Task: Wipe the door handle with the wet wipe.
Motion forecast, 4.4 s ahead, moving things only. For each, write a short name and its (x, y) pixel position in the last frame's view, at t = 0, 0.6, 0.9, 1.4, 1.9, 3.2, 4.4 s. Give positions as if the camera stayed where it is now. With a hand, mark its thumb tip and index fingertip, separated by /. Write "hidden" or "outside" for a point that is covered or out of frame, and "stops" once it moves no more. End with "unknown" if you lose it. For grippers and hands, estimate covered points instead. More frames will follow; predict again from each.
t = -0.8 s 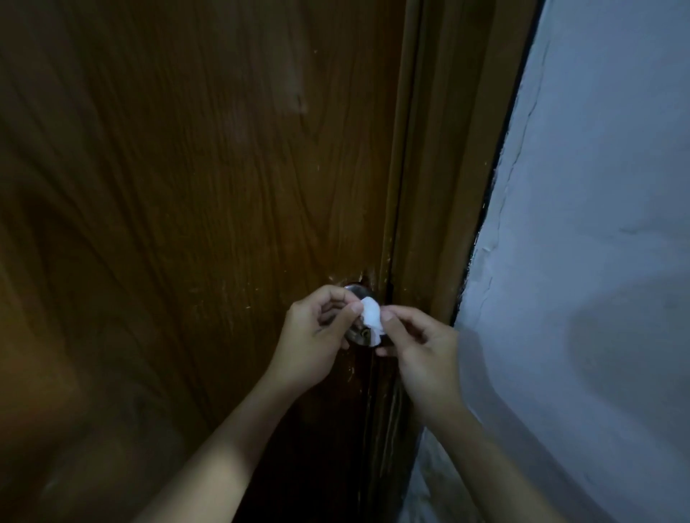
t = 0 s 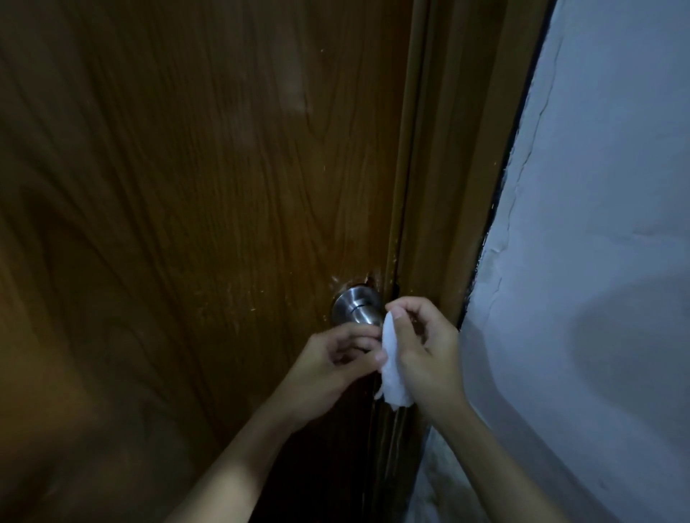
white wet wipe: (392, 367) (354, 322) (362, 314) (359, 325) (368, 328) (364, 333) (377, 325)
left hand: (386, 355)/(391, 332) (353, 319)/(357, 315) (339, 295)/(344, 324) (338, 312)/(341, 315) (341, 312)/(343, 321) (321, 271)/(333, 300) (317, 330)/(332, 325)
right hand: (392, 309)/(380, 308) (368, 302)/(375, 282) (385, 291)/(393, 285) (387, 315)/(378, 304) (391, 337)/(374, 320) (402, 295)/(392, 285) (398, 327)/(395, 306)

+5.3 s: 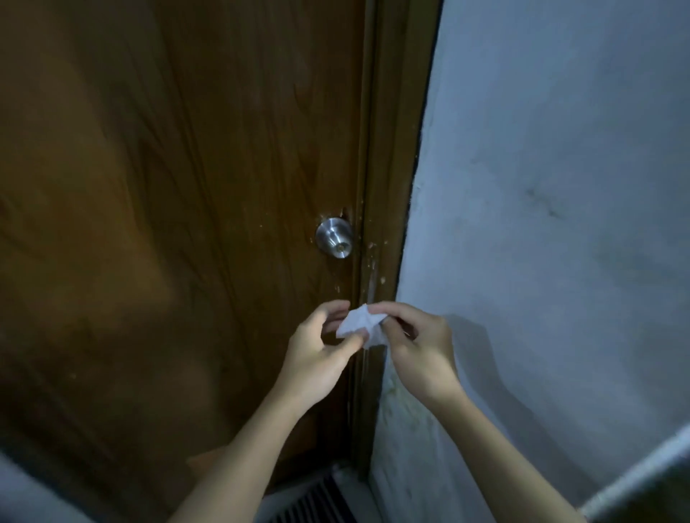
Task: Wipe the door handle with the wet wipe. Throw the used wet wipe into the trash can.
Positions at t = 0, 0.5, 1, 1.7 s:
white wet wipe: (362, 325) (478, 507) outside outside
left hand: (367, 329)/(355, 301) (463, 497)/(484, 488) outside outside
right hand: (385, 317)/(366, 309) outside outside outside

